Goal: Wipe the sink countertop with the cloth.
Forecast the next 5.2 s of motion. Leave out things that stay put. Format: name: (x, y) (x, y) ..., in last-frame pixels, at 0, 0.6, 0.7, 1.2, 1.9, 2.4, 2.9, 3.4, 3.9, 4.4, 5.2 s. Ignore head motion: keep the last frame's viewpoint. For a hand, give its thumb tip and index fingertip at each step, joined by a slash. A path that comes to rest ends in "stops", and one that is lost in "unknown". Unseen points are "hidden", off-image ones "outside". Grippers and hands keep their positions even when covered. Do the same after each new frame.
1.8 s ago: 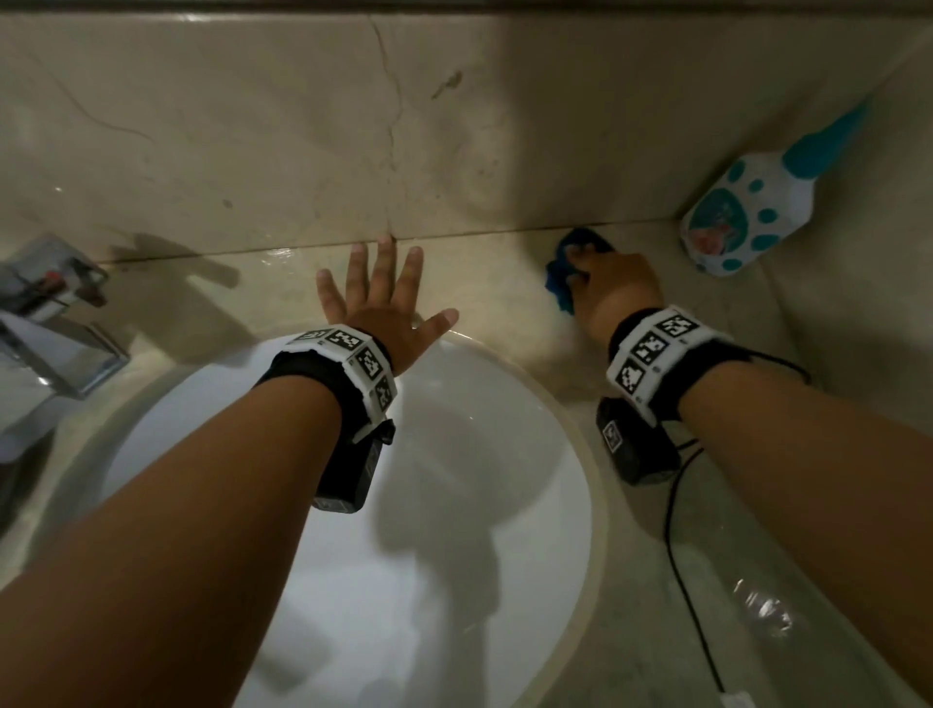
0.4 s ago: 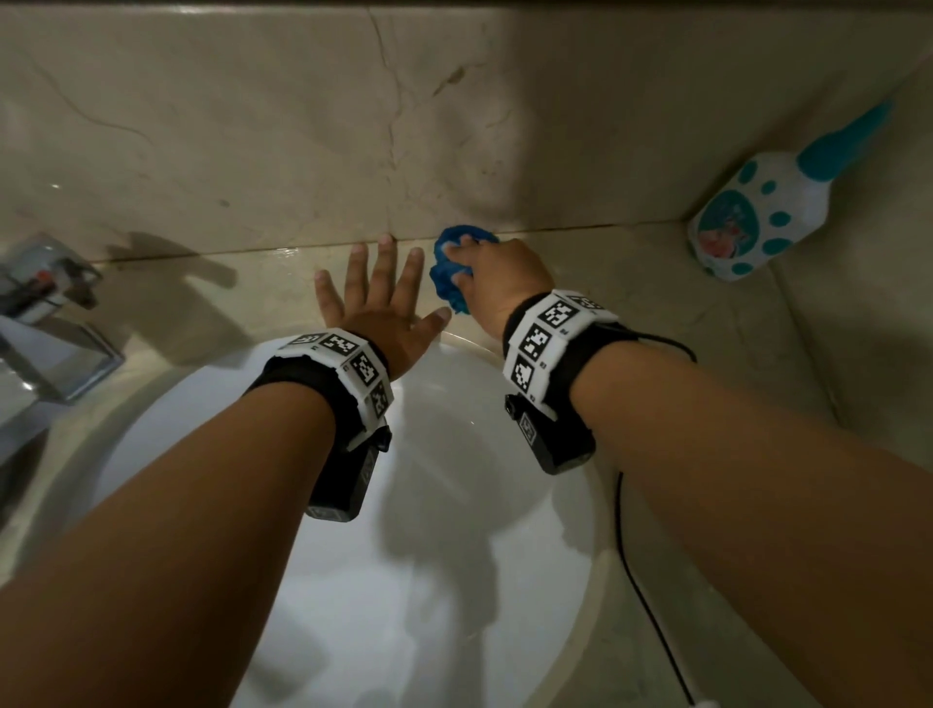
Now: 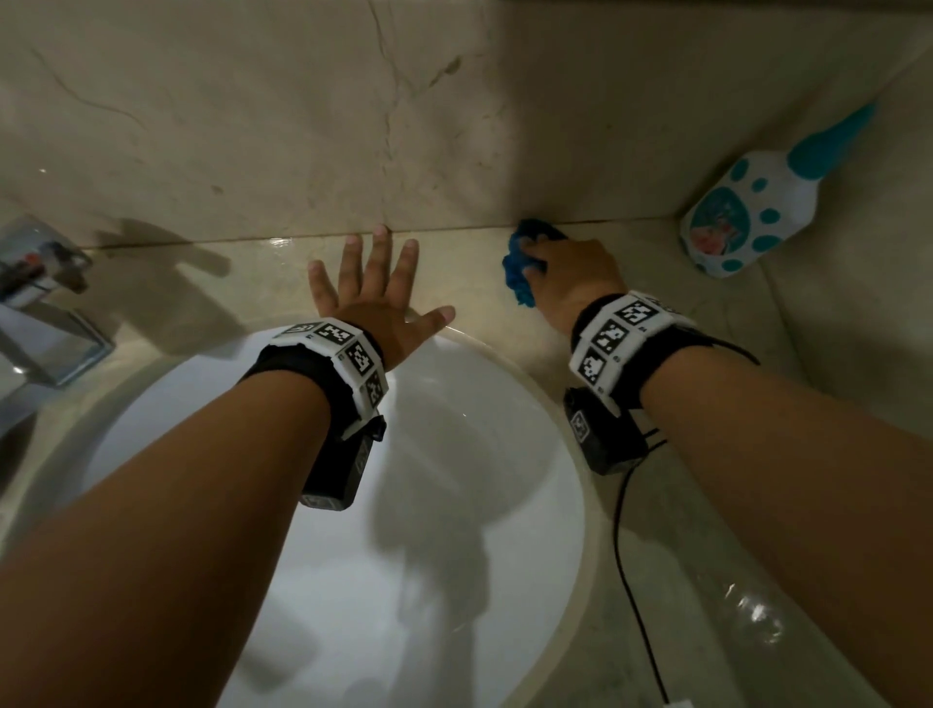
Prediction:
blue cloth: (526, 257) (574, 323) (545, 310) (582, 287) (565, 285) (541, 257) (532, 267) (560, 280) (592, 289) (594, 304) (637, 303)
left hand: (453, 306)/(411, 238) (497, 312)/(468, 241) (510, 314)/(476, 248) (509, 322)/(478, 251) (520, 338)/(478, 250) (521, 340)/(478, 251) (524, 341)/(478, 249) (525, 344)/(478, 250) (527, 351)/(478, 251) stops
right hand: (531, 265)/(521, 234) (575, 338)/(569, 306) (548, 324)/(542, 285) (581, 304)/(574, 268) (564, 303)/(560, 262) (542, 277)/(534, 238) (520, 276)/(532, 244) (554, 300)/(555, 267) (593, 304)/(585, 267) (598, 324)/(587, 282) (621, 324)/(633, 285)

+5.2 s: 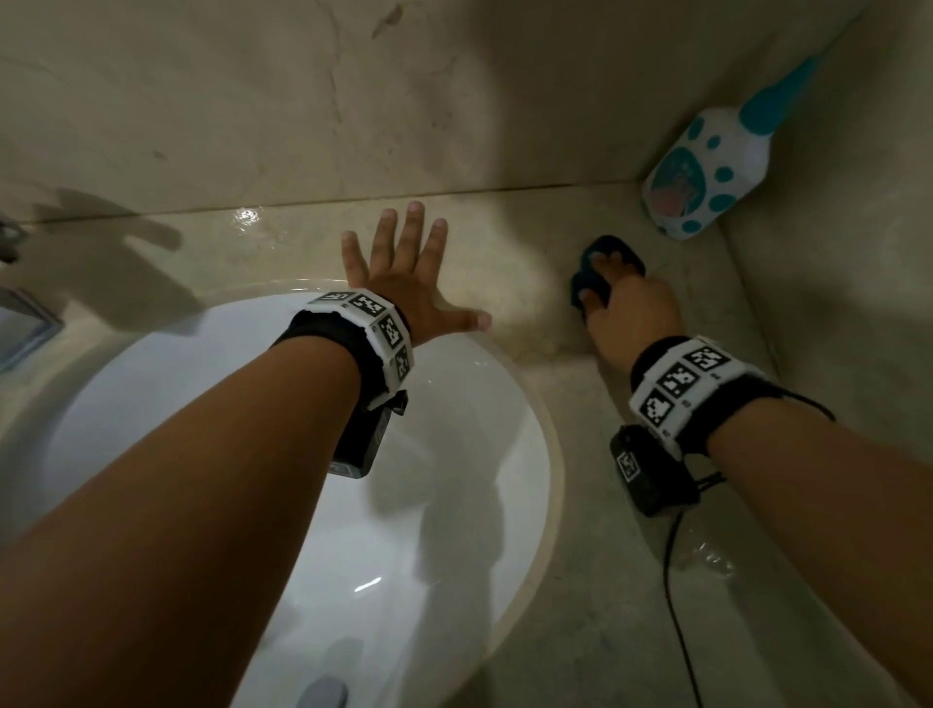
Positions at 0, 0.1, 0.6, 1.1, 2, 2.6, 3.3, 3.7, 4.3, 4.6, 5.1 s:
blue cloth: (601, 267) (578, 242) (585, 261) (478, 265) (574, 283) (547, 295) (579, 269) (512, 272) (556, 242) (557, 309) (600, 310)
left hand: (494, 318)/(441, 217) (495, 318)/(441, 217) (494, 317)/(441, 217) (490, 318)/(441, 216) (527, 340)/(480, 228) (523, 343)/(480, 227) (526, 349)/(482, 228) (526, 346)/(481, 228) (528, 351)/(483, 229) (529, 366)/(483, 228) (560, 385)/(517, 246)
right hand: (584, 288)/(597, 249) (564, 260)/(579, 224) (577, 279)/(577, 244) (475, 286)/(466, 241) (569, 301)/(557, 262) (552, 312)/(535, 273) (573, 291)/(566, 251) (510, 302)/(495, 250) (553, 269)/(549, 221) (559, 328)/(538, 286) (595, 329)/(582, 295)

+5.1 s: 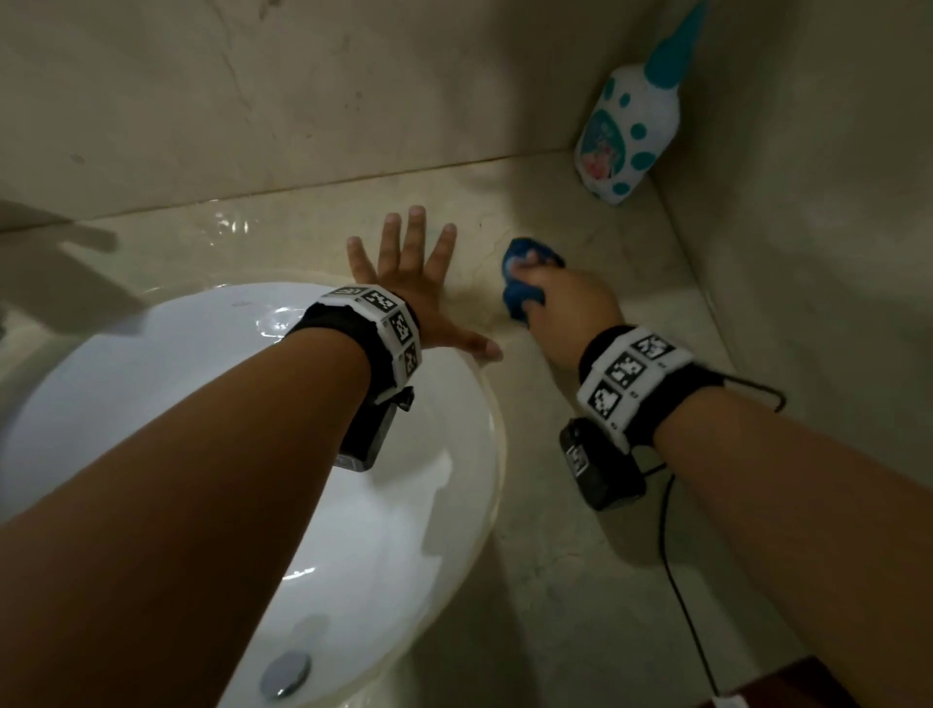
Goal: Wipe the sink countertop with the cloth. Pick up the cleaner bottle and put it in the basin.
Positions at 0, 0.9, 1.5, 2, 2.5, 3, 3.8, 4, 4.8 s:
blue cloth: (525, 274) (600, 296) (635, 276) (632, 281) (615, 299) (562, 315) (528, 356) (512, 374) (512, 374)
white cleaner bottle with teal nozzle: (633, 126) (643, 115) (648, 123) (622, 148) (549, 172) (391, 254) (115, 382) (30, 425) outside
left hand: (498, 353)/(449, 222) (653, 175)/(611, 68) (667, 156)/(626, 69) (621, 175)/(606, 103) (559, 198)/(529, 122) (418, 288)/(368, 205) (174, 397)/(82, 319) (108, 436)/(4, 356) outside
right hand: (530, 296)/(519, 265) (589, 318)/(575, 286) (624, 300)/(613, 267) (626, 305)/(610, 270) (609, 325)/(597, 285) (564, 341)/(555, 302) (291, 361)/(267, 293) (155, 427)/(120, 351) outside

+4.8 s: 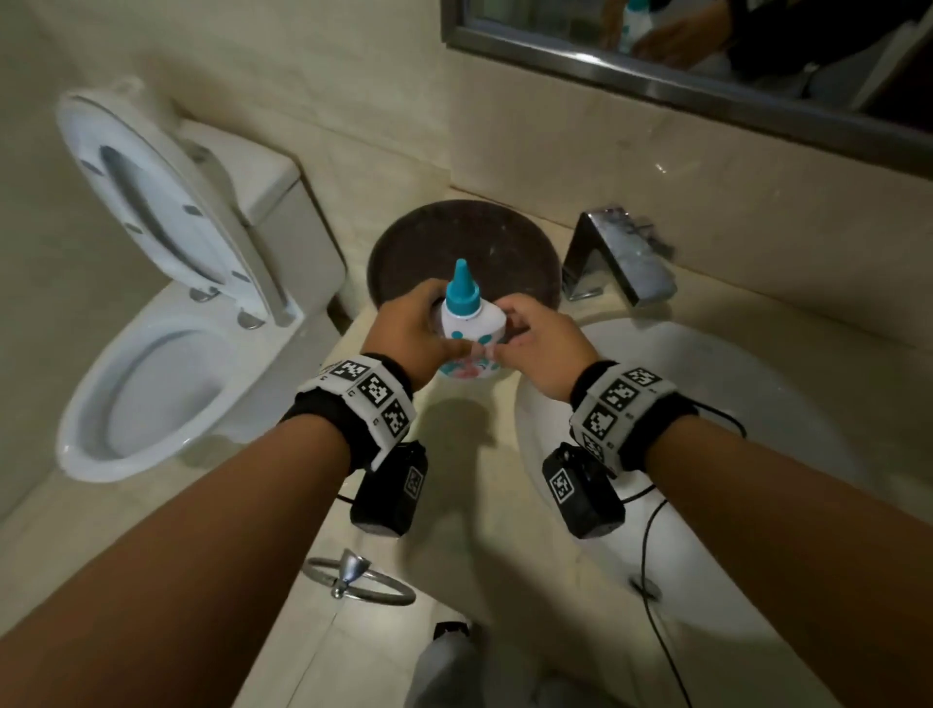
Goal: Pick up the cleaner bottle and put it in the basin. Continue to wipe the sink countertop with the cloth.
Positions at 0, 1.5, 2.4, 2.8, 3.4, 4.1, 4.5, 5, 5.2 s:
white cleaner bottle with teal nozzle: (469, 328) (410, 263) (502, 283) hidden hidden hidden hidden hidden hidden
left hand: (479, 348)/(462, 296) (424, 284)/(386, 235) (862, 408)/(854, 370) (920, 435)/(927, 388) (922, 456)/(912, 374) (930, 463)/(917, 371) (931, 462)/(918, 372) (925, 460)/(920, 380) outside/(928, 399)
right hand: (486, 354)/(482, 314) (458, 289)/(461, 246) (892, 446)/(872, 420) outside outside outside outside outside outside

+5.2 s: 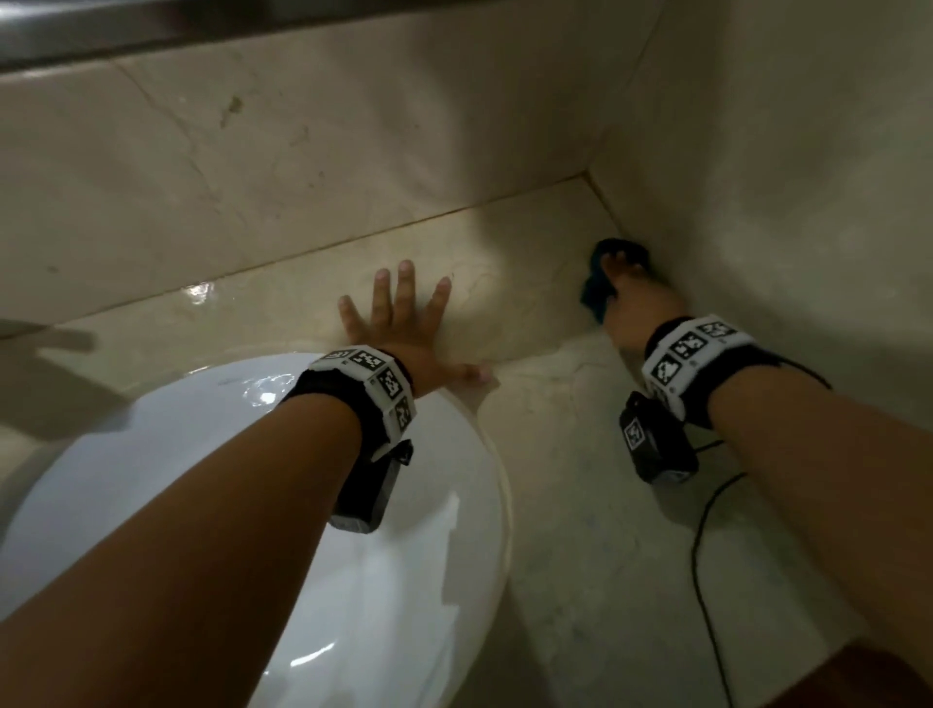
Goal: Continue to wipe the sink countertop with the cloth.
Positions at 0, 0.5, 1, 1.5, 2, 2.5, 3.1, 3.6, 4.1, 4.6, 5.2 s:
blue cloth: (609, 273) (562, 294) (623, 296) (582, 307) (493, 257) (627, 297) (556, 303) (510, 353) (504, 363) (540, 317) (560, 330)
left hand: (496, 372)/(444, 276) (495, 399)/(446, 276) (498, 400)/(445, 277) (497, 400)/(444, 275) (497, 399)/(446, 275) (510, 427)/(459, 310) (516, 438)/(459, 311) stops
right hand: (612, 301)/(610, 253) (566, 322)/(555, 272) (614, 324)/(622, 279) (572, 337)/(578, 287) (492, 295)/(483, 244) (617, 326)/(622, 279) (554, 333)/(544, 280) (519, 385)/(491, 326) (512, 397)/(485, 331) (543, 350)/(524, 290) (569, 361)/(541, 303)

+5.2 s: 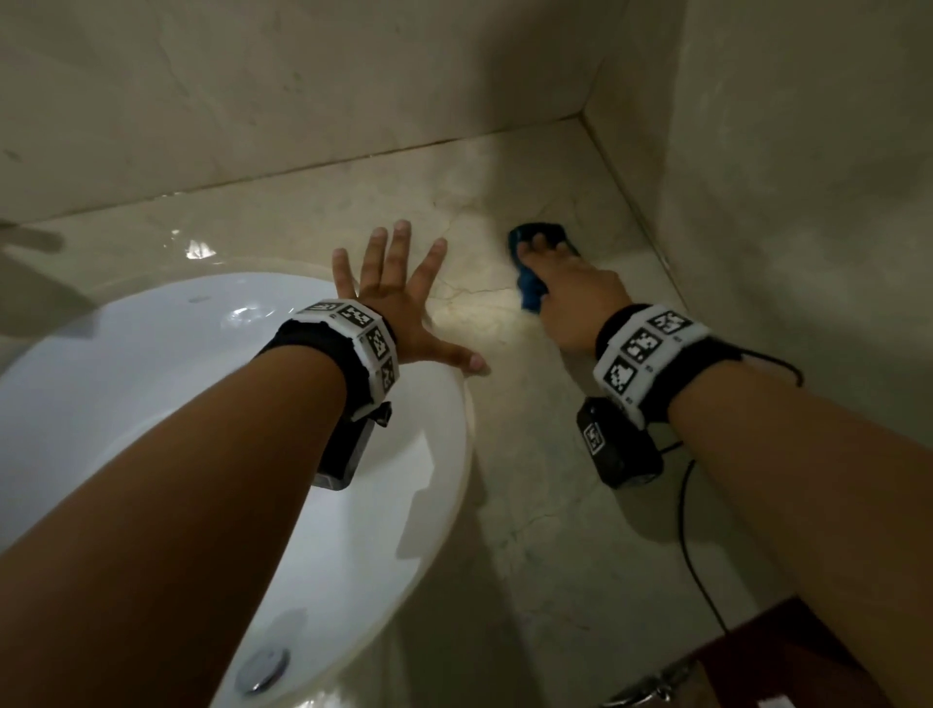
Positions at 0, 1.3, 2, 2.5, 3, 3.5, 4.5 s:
blue cloth: (536, 258) (640, 284) (614, 293) (608, 287) (568, 305) (602, 320) (534, 325)
left hand: (487, 367)/(442, 238) (540, 429)/(488, 279) (539, 430)/(497, 272) (537, 429)/(497, 273) (533, 434)/(494, 294) (552, 458)/(500, 305) (551, 455)/(505, 299)
right hand: (547, 299)/(522, 239) (631, 325)/(631, 268) (608, 332)/(610, 271) (596, 325)/(601, 268) (572, 340)/(559, 282) (596, 358)/(593, 301) (527, 364)/(519, 299)

